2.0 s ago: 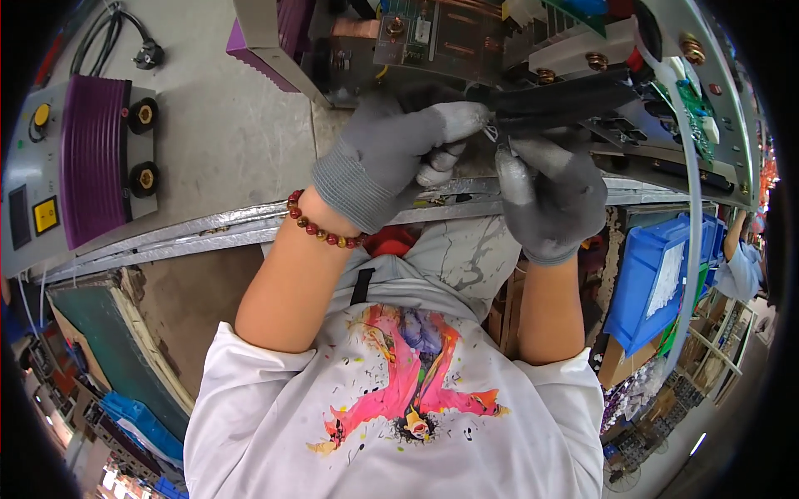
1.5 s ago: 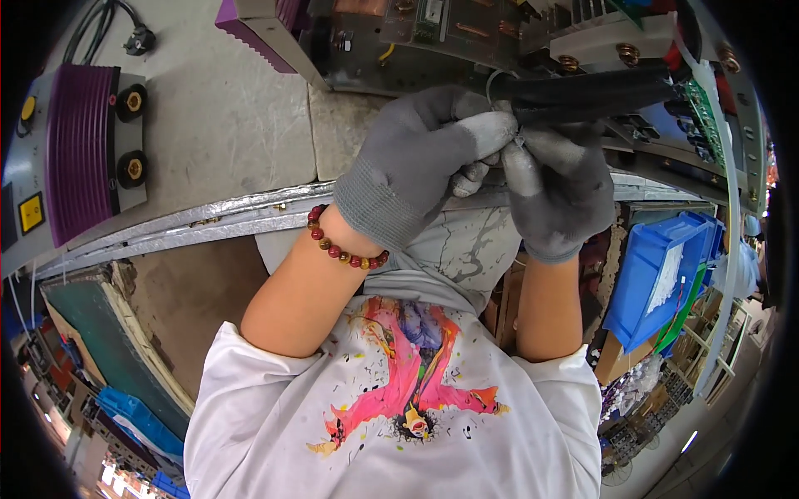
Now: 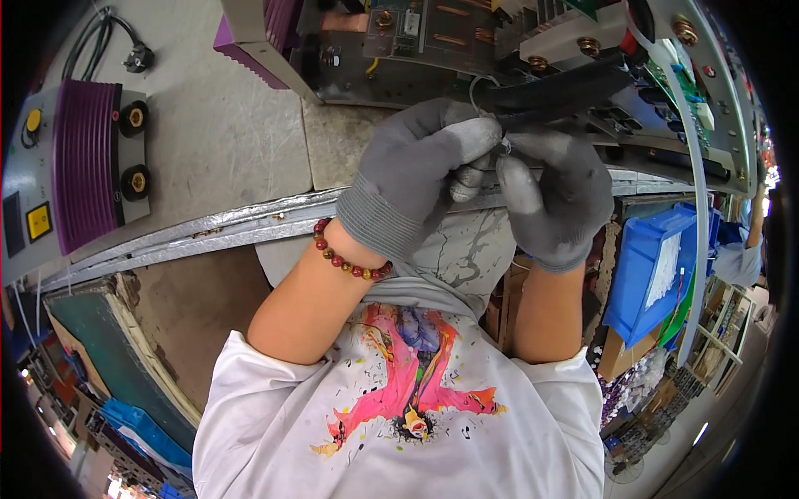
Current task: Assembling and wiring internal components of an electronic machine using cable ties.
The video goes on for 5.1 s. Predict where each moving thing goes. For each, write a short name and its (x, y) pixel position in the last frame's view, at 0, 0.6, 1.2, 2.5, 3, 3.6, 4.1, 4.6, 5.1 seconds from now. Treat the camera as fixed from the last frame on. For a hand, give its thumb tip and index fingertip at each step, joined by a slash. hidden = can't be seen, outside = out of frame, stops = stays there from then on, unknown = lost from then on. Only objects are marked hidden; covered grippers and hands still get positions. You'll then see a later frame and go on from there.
white cable tie: (487, 105) (480, 104) (490, 108) (491, 113) (481, 107) (485, 89) (467, 94) (451, 99) (451, 99)
black sleeved cable bundle: (556, 92) (550, 86) (558, 74) (560, 89) stops
left hand: (478, 120)/(487, 129) (483, 122)/(494, 132) (489, 87)/(485, 96) (460, 107)/(454, 68) (447, 116)/(442, 99) (486, 95)/(476, 108) (441, 80)/(443, 61) (369, 163)/(373, 162) (497, 267)/(505, 243)
right hand: (510, 154)/(521, 136) (522, 147)/(523, 132) (476, 156)/(478, 147) (482, 160)/(481, 145) (455, 148)/(470, 136) (447, 150)/(462, 111) (417, 160)/(423, 130) (599, 330)/(620, 315) (674, 267)/(676, 267)

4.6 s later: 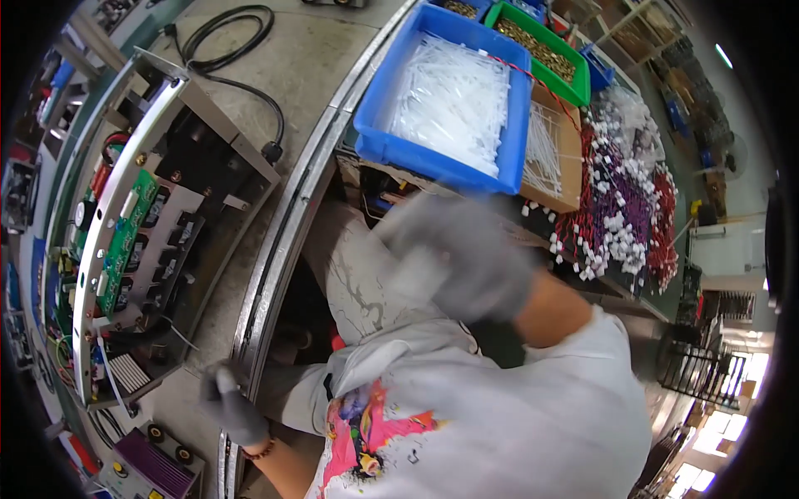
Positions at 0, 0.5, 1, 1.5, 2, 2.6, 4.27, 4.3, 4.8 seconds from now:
white cable tie: hidden hidden (305, 214) (285, 197) (262, 208) (259, 198) hidden hidden hidden
left hand: (214, 364)/(223, 356) (308, 330)/(294, 314) (236, 219)/(225, 197) (236, 213)/(233, 211) (243, 220)/(248, 217) (250, 217)/(258, 223) (253, 208)/(260, 211) (253, 209)/(261, 209) (249, 205)/(246, 196)
right hand: (396, 277)/(385, 248) (483, 65)/(489, 59) (346, 226)/(335, 215) (310, 211)/(315, 207) (286, 221)/(284, 213) (264, 198)/(263, 190) (260, 211)/(264, 216) (260, 208)/(263, 213) (272, 200)/(271, 193)

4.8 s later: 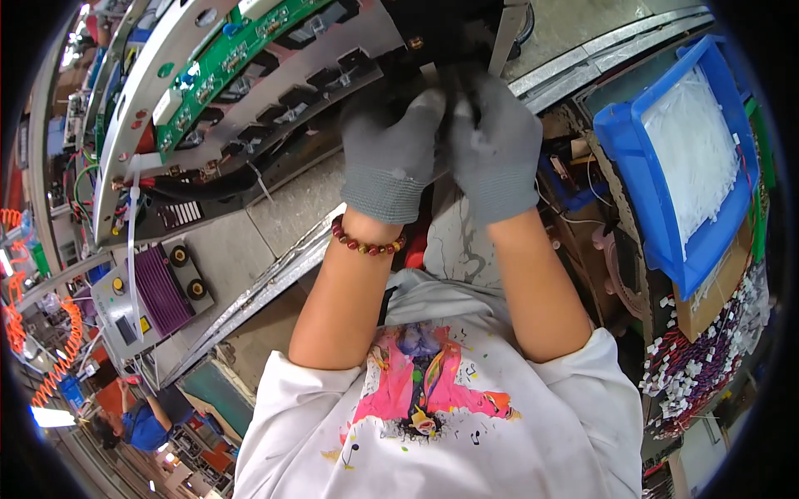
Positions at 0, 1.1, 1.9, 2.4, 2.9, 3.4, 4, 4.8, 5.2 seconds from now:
left hand: (435, 88)/(435, 74) (428, 85)/(420, 81) (415, 104)/(407, 95) (412, 118)/(412, 114) (403, 116)/(401, 97) (413, 128)/(406, 108) (410, 121)/(405, 102) (414, 126)/(411, 105) (413, 127)/(413, 121)
right hand: (463, 97)/(464, 87) (447, 96)/(456, 88) (441, 105)/(457, 87) (460, 105)/(464, 92) (462, 105)/(445, 94) (435, 117)/(438, 105) (435, 118)/(434, 107) (435, 119)/(436, 106) (439, 132)/(431, 108)

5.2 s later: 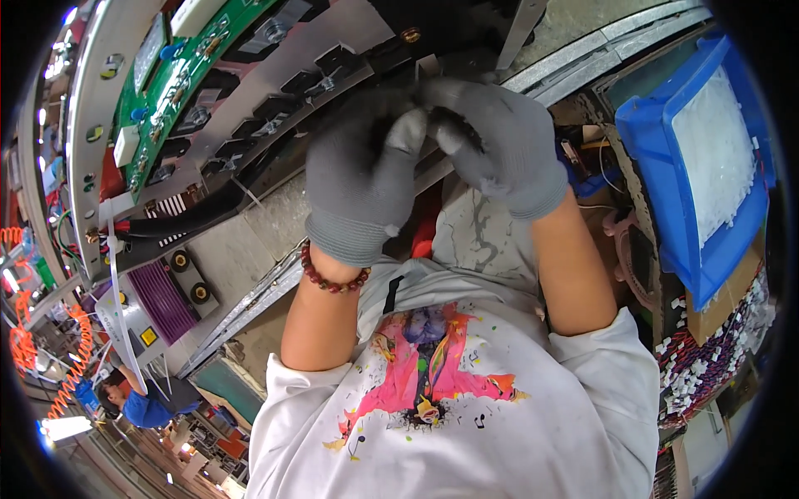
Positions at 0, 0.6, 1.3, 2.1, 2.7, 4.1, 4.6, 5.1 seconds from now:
white cable tie: (418, 82) (402, 88) (415, 107) (427, 126) (416, 127) stops
left hand: (412, 122)/(412, 116) (441, 132)/(432, 117) (292, 149)/(252, 121) (240, 136)/(186, 133) (265, 139)/(198, 140) (237, 132)/(176, 146) (229, 136)/(170, 143) (239, 134)/(184, 137)
right hand: (442, 126)/(432, 100) (457, 89)/(455, 63) (486, 64)/(501, 59) (452, 99)/(475, 94) (553, 66)/(546, 35) (291, 188)/(278, 148) (443, 105)/(432, 75) (462, 77)/(461, 55)

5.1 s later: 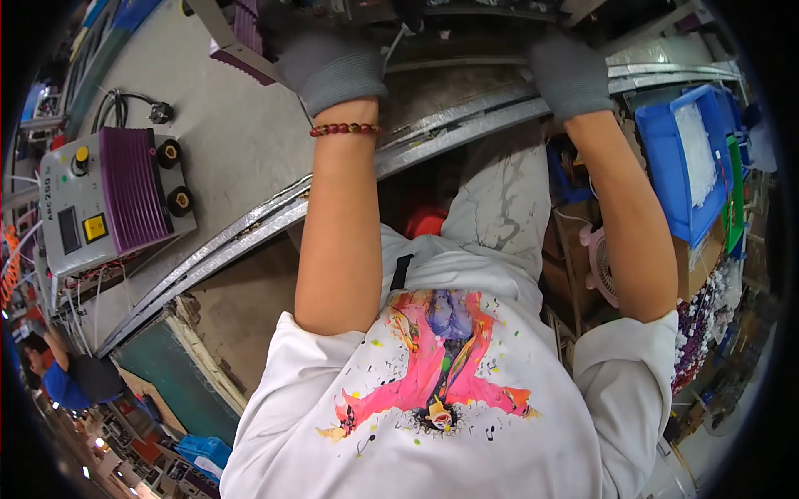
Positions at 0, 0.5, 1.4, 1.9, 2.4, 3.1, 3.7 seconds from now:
left hand: (354, 18)/outside (336, 23)/outside (353, 28)/outside (345, 18)/outside (380, 16)/(297, 4) (489, 125)/(493, 72) (543, 62)/(519, 33)
right hand: (539, 66)/(540, 52) (520, 39)/(520, 35) (544, 71)/(577, 59) (530, 48)/(555, 50) (537, 39)/(570, 46) (551, 82)/(571, 69) (600, 80)/(592, 55)

